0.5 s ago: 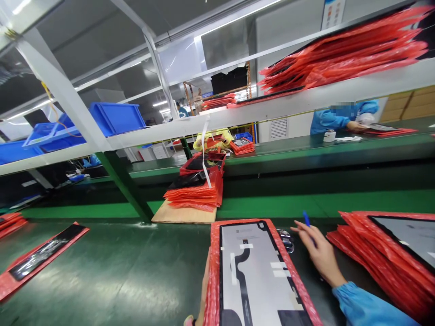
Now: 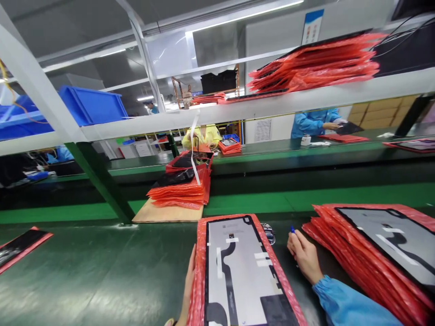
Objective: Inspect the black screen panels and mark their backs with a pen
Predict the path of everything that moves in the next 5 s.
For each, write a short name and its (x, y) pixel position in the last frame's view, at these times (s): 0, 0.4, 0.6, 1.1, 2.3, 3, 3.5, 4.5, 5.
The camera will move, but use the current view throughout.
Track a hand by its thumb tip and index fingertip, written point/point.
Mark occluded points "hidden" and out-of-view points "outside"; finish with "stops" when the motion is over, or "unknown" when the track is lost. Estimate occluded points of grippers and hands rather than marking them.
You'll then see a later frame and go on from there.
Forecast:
black screen panel with silver back: (241, 272) (241, 272) (241, 272) (242, 281) (237, 226) (237, 224) (241, 221) (244, 219) (239, 213)
blue pen: (294, 232) (287, 231) (283, 232) (288, 242) (311, 262) (334, 237) (329, 248) (311, 242) (308, 247)
right hand: (290, 233)/(288, 242) (284, 234)/(284, 241) (283, 237)/(281, 222) (280, 240)/(265, 226) (268, 235)/(282, 256) (320, 212)/(295, 221) (266, 215)/(275, 223) (284, 222)/(258, 216) unknown

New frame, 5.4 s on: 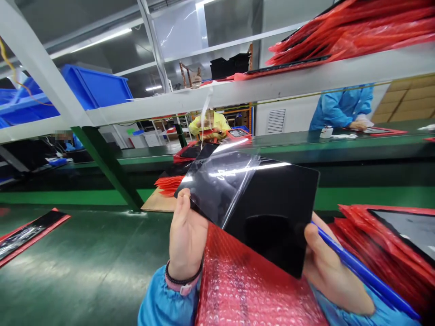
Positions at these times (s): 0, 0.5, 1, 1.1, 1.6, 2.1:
black screen panel with silver back: (251, 204) (234, 197) (230, 221) (224, 223) (234, 243) (233, 250)
blue pen: (360, 270) (337, 260) (381, 284) (378, 289) (376, 288) (324, 277)
left hand: (187, 192)/(190, 189) (174, 192)/(177, 190) (168, 192)/(168, 187) (165, 190)/(168, 188) (184, 199)/(185, 204) (170, 232)/(184, 221)
right hand: (304, 224)/(285, 202) (281, 244)/(272, 196) (293, 246)/(279, 226) (295, 252)/(282, 235) (285, 238)/(273, 238) (271, 265)/(266, 217)

